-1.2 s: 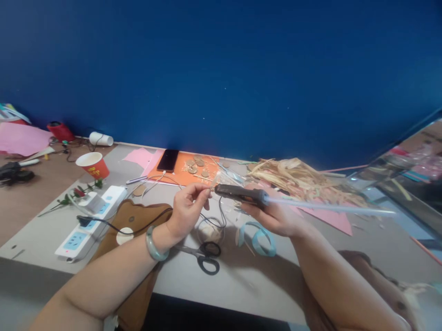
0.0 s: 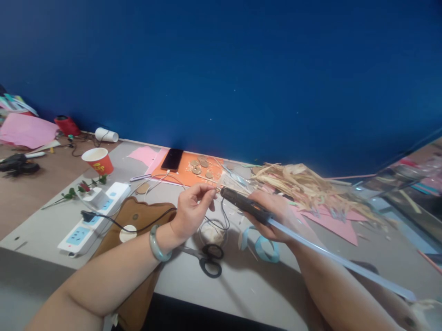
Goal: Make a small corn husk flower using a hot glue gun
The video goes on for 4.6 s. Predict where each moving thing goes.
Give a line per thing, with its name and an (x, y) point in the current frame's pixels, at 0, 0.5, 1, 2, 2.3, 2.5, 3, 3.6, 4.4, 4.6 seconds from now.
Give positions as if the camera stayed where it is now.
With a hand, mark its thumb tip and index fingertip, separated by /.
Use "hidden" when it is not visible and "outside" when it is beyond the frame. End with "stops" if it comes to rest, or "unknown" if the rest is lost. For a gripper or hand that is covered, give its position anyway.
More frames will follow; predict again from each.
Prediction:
black hot glue gun: (244, 204) (243, 205) (243, 205) (240, 188) (243, 189) (257, 186) stops
small corn husk strip: (217, 191) (217, 191) (217, 186) (218, 186) (223, 189) (225, 193) (229, 198) (230, 205) stops
left hand: (214, 191)/(215, 192) (214, 191)/(214, 192) (214, 190)/(214, 192) (217, 191)/(215, 195) (220, 197)/(218, 202) (223, 199)/(221, 205) (226, 204)/(222, 207) (229, 208)/(224, 211) stops
right hand: (247, 209)/(249, 209) (248, 211)/(248, 209) (247, 210)/(247, 209) (248, 198)/(245, 190) (241, 195)/(239, 187) (228, 203)/(226, 197) (235, 202)/(236, 191) (235, 203)/(233, 204) stops

